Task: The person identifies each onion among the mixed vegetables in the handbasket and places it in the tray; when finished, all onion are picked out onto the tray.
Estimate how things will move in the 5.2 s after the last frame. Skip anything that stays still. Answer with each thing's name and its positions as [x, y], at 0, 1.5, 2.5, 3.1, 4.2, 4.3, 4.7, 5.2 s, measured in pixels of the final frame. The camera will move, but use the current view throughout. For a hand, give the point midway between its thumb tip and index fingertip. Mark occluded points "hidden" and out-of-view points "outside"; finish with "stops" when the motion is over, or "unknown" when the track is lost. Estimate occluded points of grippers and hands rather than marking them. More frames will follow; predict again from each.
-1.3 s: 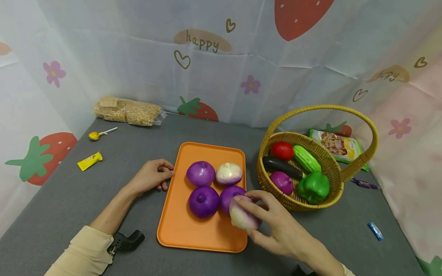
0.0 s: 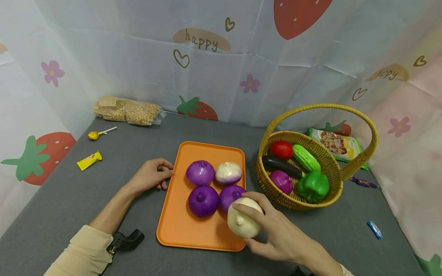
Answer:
large white onion: [244, 218] [233, 229] [231, 217] [232, 210] [232, 205] stops
right hand: [236, 217] [230, 227] [234, 217] [234, 212] [234, 206] stops

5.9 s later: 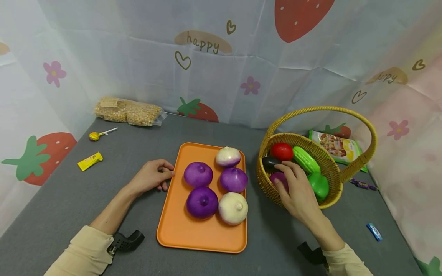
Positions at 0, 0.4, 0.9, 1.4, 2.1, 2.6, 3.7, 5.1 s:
magenta onion: [279, 181] [279, 181] [279, 180] [280, 181] [285, 171] [280, 173] [250, 220] [238, 234]
right hand: [269, 171] [271, 171] [271, 174] [273, 173] [278, 163] [269, 168] [237, 211] [230, 230]

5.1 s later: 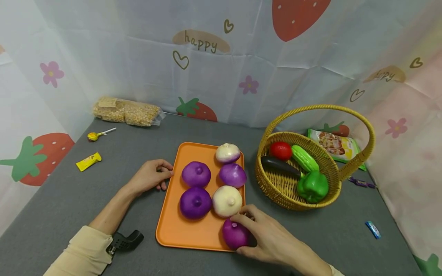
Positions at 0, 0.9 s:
magenta onion: [237, 233] [235, 220]
right hand: [230, 229] [233, 218]

